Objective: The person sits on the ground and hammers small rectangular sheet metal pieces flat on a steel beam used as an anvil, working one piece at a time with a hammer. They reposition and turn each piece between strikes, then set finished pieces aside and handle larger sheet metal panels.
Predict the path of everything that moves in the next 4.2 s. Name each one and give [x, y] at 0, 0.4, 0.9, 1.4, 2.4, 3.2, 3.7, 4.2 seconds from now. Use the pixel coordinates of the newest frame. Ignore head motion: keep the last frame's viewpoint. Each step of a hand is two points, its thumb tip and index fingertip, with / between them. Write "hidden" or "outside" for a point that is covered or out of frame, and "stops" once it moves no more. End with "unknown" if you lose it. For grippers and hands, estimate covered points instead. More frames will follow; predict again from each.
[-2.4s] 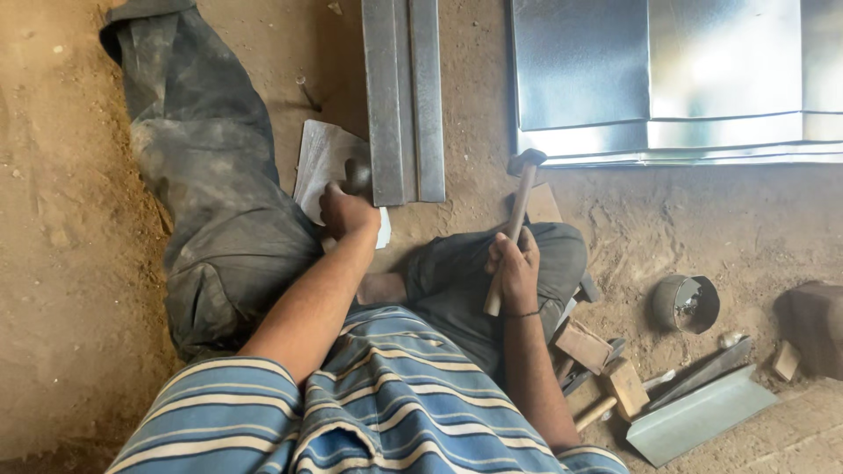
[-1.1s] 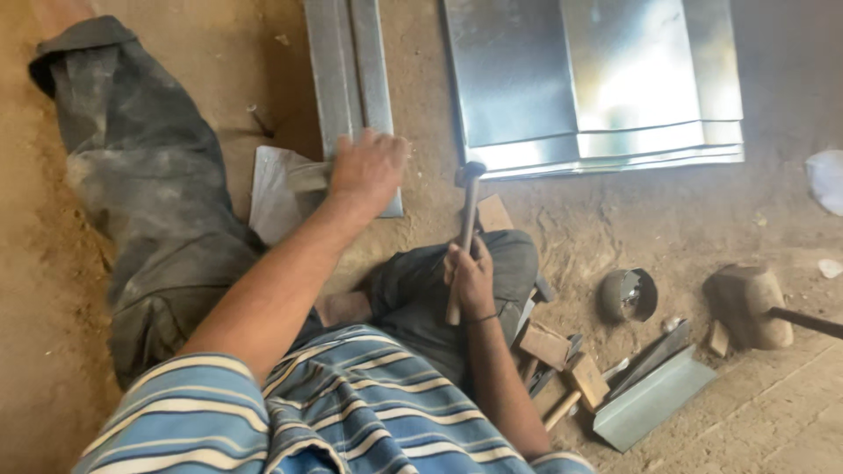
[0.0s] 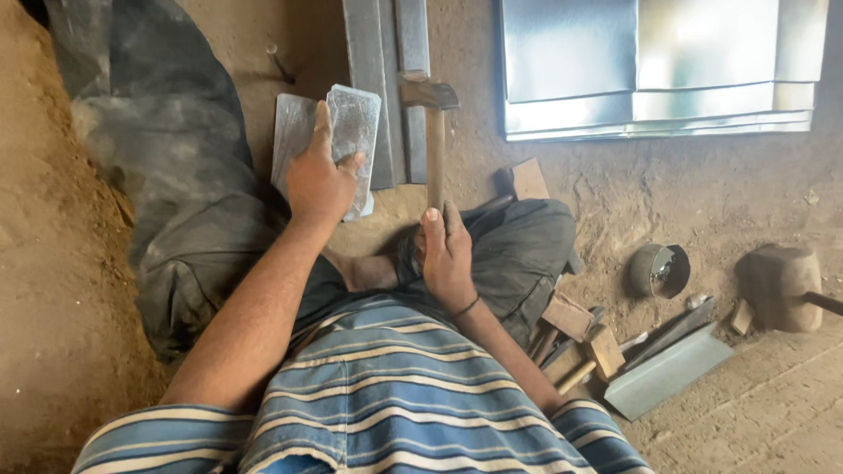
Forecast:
wooden-handled hammer: [435, 158] [416, 143] [410, 116] [421, 171] [412, 199] [552, 228] stops
small rectangular sheet metal pieces: [348, 147] [350, 141] [349, 135] [349, 126] [365, 87] [397, 91] [473, 162] [462, 160]
left hand: [361, 157]/[318, 100] [359, 156]/[328, 94] [355, 150]/[339, 86] [355, 121]/[347, 116] [370, 91]/[367, 80] [402, 101]/[374, 87] [477, 180]/[448, 136] [318, 152]/[280, 114]
right hand: [433, 202]/[427, 218] [422, 190]/[417, 207] [419, 166]/[418, 188] [427, 215]/[422, 232] [423, 240]/[428, 252] [541, 259]/[527, 272] [538, 252]/[522, 263] [539, 250]/[522, 262]

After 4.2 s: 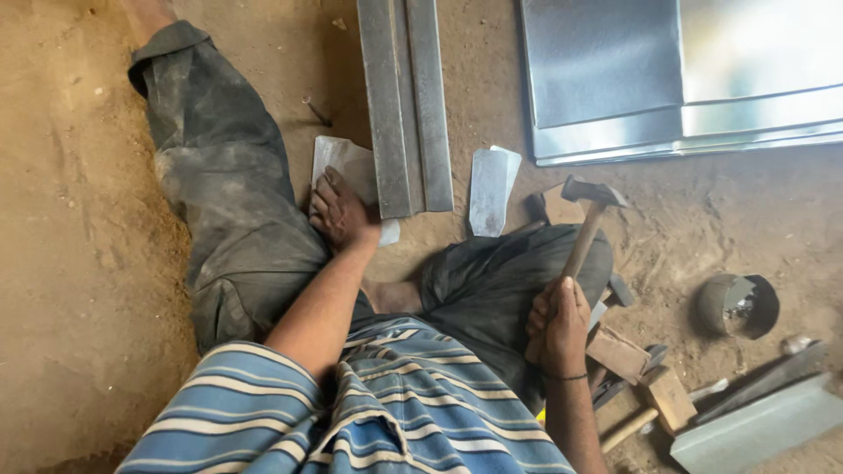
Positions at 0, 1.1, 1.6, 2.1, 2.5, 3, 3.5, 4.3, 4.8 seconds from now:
wooden-handled hammer: [580, 250] [576, 249] [497, 233] [440, 179] [431, 157] [435, 159] [429, 194] [443, 221] [451, 234]
small rectangular sheet metal pieces: [350, 182] [335, 186] [385, 180] [384, 178] [387, 179] [387, 182] [375, 168] [378, 131] [385, 132]
left hand: [355, 186]/[318, 155] [334, 167]/[309, 158] [387, 167]/[370, 157] [389, 161]/[367, 136] [396, 167]/[384, 148] [394, 164]/[376, 148] [371, 147]/[371, 143] [372, 113]/[376, 111] [387, 116]/[383, 110]
right hand: [568, 279]/[550, 291] [566, 276]/[551, 289] [495, 271]/[487, 285] [443, 215]/[441, 230] [437, 197]/[437, 219] [440, 200]/[439, 221] [439, 235]/[439, 250] [450, 257]/[450, 275] [453, 266]/[454, 277]

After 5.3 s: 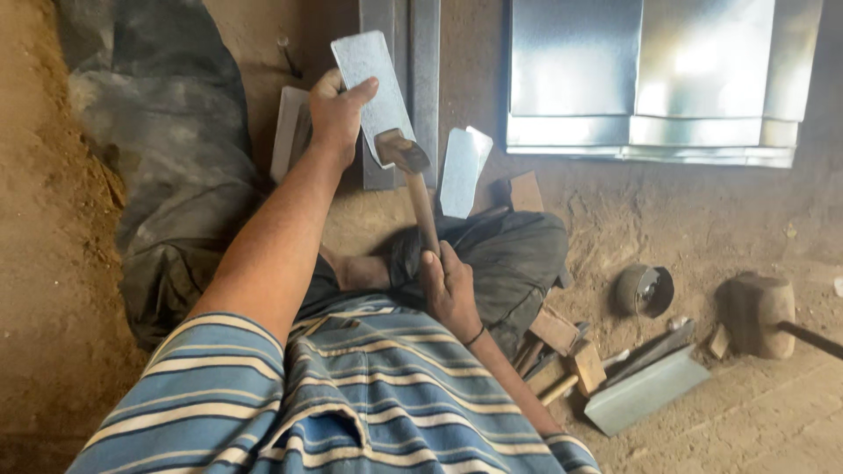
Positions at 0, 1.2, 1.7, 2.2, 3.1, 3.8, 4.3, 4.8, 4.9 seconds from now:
wooden-handled hammer: [423, 213] [547, 245] [550, 244] [549, 246] [440, 167] [441, 141] [433, 170] [423, 202] [435, 219]
small rectangular sheet metal pieces: [374, 99] [481, 170] [464, 170] stops
small rectangular sheet metal pieces: hidden [309, 159] [314, 149] [304, 144] [364, 143] [364, 145] [359, 136] [357, 116] [358, 116]
left hand: [374, 82]/[371, 75] [479, 157]/[462, 129] [323, 183]/[318, 160] [304, 167]/[281, 142] [360, 134]/[339, 117] [359, 143]/[349, 137] [354, 133]/[341, 117] [352, 113]/[348, 104] [355, 108]/[348, 103]
right hand: [426, 249]/[427, 264] [539, 267]/[521, 280] [542, 263]/[520, 276] [541, 262]/[522, 276] [431, 200]/[423, 216] [434, 185]/[428, 204] [433, 215]/[423, 232] [431, 246]/[422, 260] [435, 253]/[425, 264]

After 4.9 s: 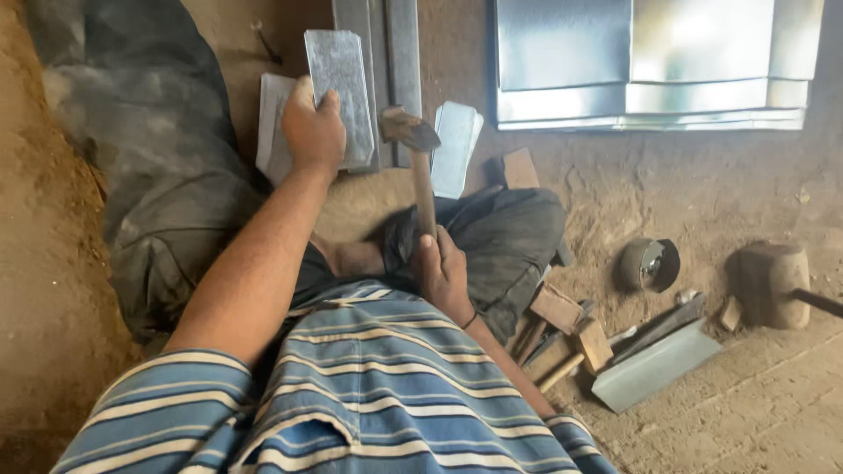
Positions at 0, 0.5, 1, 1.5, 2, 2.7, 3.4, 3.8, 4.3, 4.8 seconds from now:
wooden-handled hammer: [423, 198] [417, 178] [400, 131] [400, 131] [386, 144] [432, 145] [416, 171] [423, 175] [423, 183] [407, 183]
small rectangular sheet metal pieces: [341, 99] [339, 99] [350, 135] [355, 141] [360, 138] [348, 135] [346, 83] [338, 83] [340, 79] [355, 76]
left hand: [334, 88]/[327, 84] [335, 90]/[331, 87] [358, 126]/[329, 93] [354, 127]/[324, 93] [352, 132]/[331, 102] [345, 127]/[333, 133] [330, 49]/[318, 77] [323, 50]/[311, 80] [322, 45]/[314, 75] [341, 48]/[337, 71]
right hand: [424, 232]/[416, 245] [418, 215]/[412, 235] [407, 175]/[405, 197] [408, 171]/[405, 191] [400, 184]/[398, 195] [431, 185]/[423, 206] [419, 213]/[413, 232] [422, 211]/[413, 225] [425, 218]/[417, 236] [415, 225]/[416, 242]

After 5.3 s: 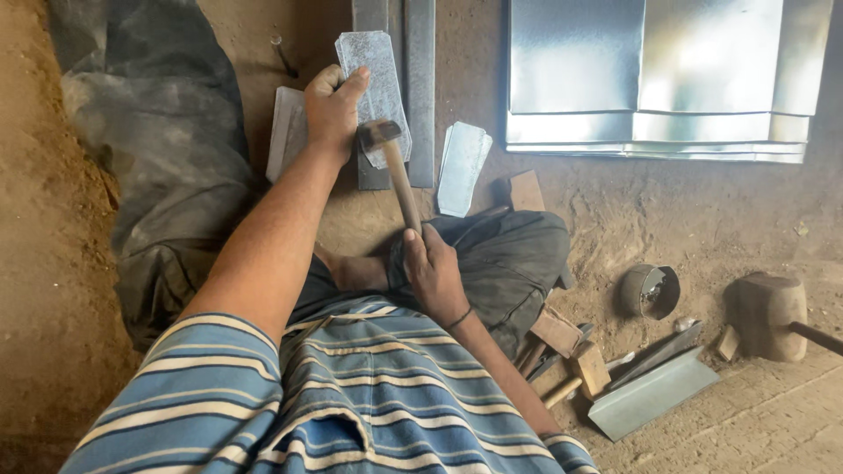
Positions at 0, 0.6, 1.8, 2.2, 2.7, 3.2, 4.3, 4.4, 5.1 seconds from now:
wooden-handled hammer: [403, 192] [557, 239] [549, 240] [548, 236] [548, 236] [546, 236] [520, 228] [482, 213] [419, 126]
small rectangular sheet metal pieces: [374, 99] [461, 137] [464, 167] stops
small rectangular sheet metal pieces: hidden [314, 161] [298, 137] [307, 140] [294, 134] [295, 111] [352, 125] [354, 127] [372, 130]
left hand: [364, 73]/[353, 94] [455, 126]/[442, 118] [292, 163]/[273, 139] [298, 166]/[281, 142] [296, 164]/[267, 124] [298, 105]/[280, 77] [353, 139]/[333, 115] [357, 140]/[327, 110] [366, 147]/[344, 118]
right hand: [411, 235]/[416, 253] [543, 266]/[524, 278] [540, 261]/[519, 271] [540, 257]/[518, 267] [539, 257]/[518, 267] [538, 255]/[519, 267] [505, 256]/[494, 268] [479, 247]/[466, 263] [420, 173]/[413, 193]

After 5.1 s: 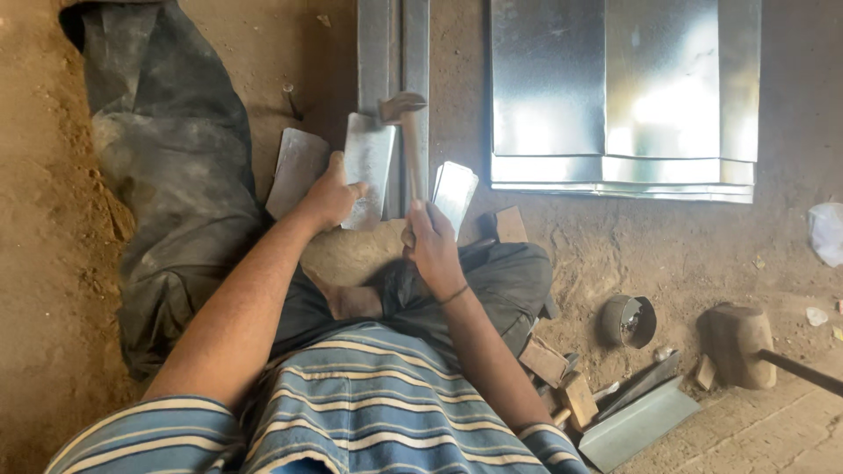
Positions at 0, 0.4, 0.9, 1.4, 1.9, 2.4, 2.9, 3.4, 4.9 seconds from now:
wooden-handled hammer: [414, 166] [416, 156] [433, 177] [413, 207] [413, 229] [414, 237] [399, 231] [406, 248] [403, 173]
small rectangular sheet metal pieces: [367, 170] [377, 171] [363, 173] [355, 155] [352, 143] [358, 146] [371, 146] [373, 147] [364, 171]
left hand: [361, 185]/[342, 159] [368, 187]/[351, 161] [358, 189]/[349, 173] [354, 168]/[348, 155] [353, 155]/[338, 137] [349, 138]/[348, 139] [365, 140]/[351, 144] [366, 143]/[349, 146] [358, 172]/[351, 163]
right hand: [414, 207]/[407, 226] [415, 195]/[408, 211] [428, 217]/[420, 237] [417, 247]/[411, 264] [420, 270]/[414, 284] [423, 277]/[423, 297] [412, 273]/[416, 290] [417, 286]/[421, 298] [416, 214]/[408, 231]

